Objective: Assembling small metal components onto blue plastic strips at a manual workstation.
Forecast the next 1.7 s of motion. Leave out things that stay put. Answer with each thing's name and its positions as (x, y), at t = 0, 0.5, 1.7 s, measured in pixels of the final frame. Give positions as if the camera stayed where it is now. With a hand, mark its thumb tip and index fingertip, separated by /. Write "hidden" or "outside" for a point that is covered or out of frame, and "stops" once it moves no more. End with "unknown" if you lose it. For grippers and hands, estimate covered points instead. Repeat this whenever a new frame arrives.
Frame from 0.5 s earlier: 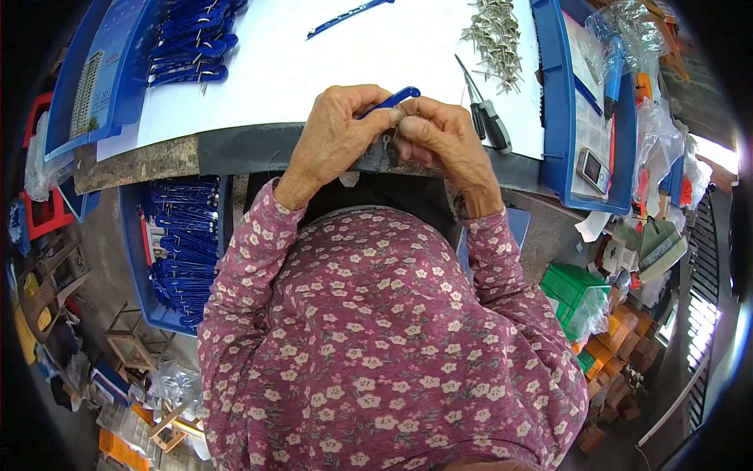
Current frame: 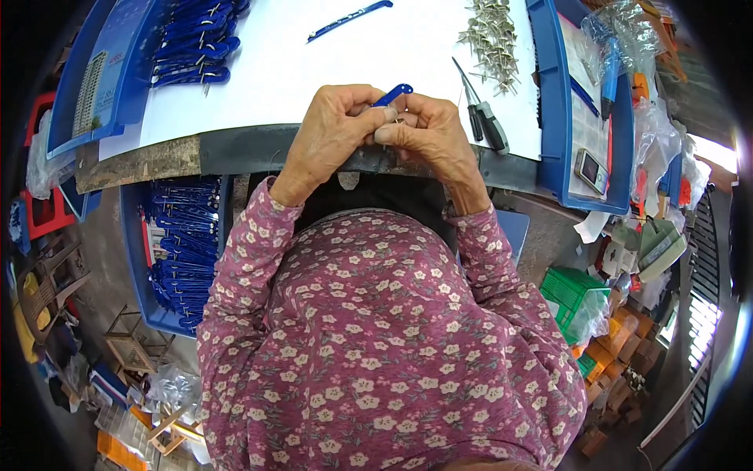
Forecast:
blue plastic strip: (379, 104) (373, 88) (387, 85)
small metal pin component: (398, 118) (391, 105) (399, 97)
left hand: (398, 109)/(401, 110) (383, 96)/(389, 99) (394, 92)/(408, 93)
right hand: (381, 126)/(380, 123) (374, 117)/(380, 92) (407, 100)/(397, 96)

